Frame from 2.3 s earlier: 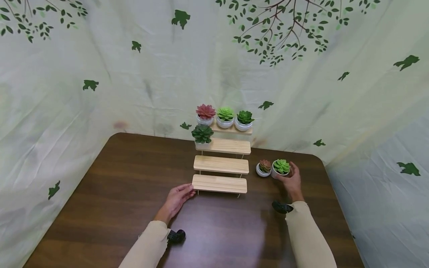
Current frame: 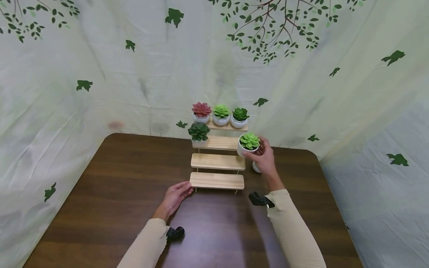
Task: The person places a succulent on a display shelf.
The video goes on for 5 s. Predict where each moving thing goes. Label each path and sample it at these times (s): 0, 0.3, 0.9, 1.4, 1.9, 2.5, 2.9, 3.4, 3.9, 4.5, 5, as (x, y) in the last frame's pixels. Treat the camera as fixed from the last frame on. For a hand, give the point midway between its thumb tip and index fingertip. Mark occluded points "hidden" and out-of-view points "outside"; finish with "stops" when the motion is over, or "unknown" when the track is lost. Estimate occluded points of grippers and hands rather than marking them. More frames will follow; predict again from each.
light green succulent in round white pot: (248, 144) (236, 139) (222, 136) stops
reddish-brown succulent in small white pot: (257, 167) (257, 167) (257, 167) (257, 167) (257, 167) (257, 167) (257, 167) (257, 167) (260, 163) (260, 163) (262, 158)
right hand: (243, 144) (231, 139) (217, 136) (216, 135) (227, 138) (248, 144) (259, 150) (259, 157) (255, 164) (253, 165) (256, 160)

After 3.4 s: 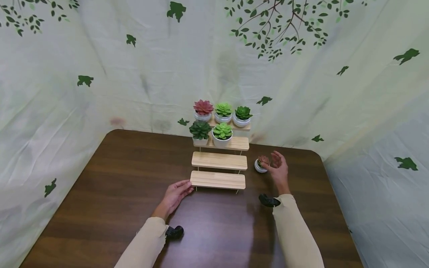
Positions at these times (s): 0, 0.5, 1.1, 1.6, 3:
reddish-brown succulent in small white pot: (261, 165) (262, 164) (263, 164) (264, 159) (244, 140)
right hand: (262, 157) (257, 163) (255, 165) (258, 160) (240, 141)

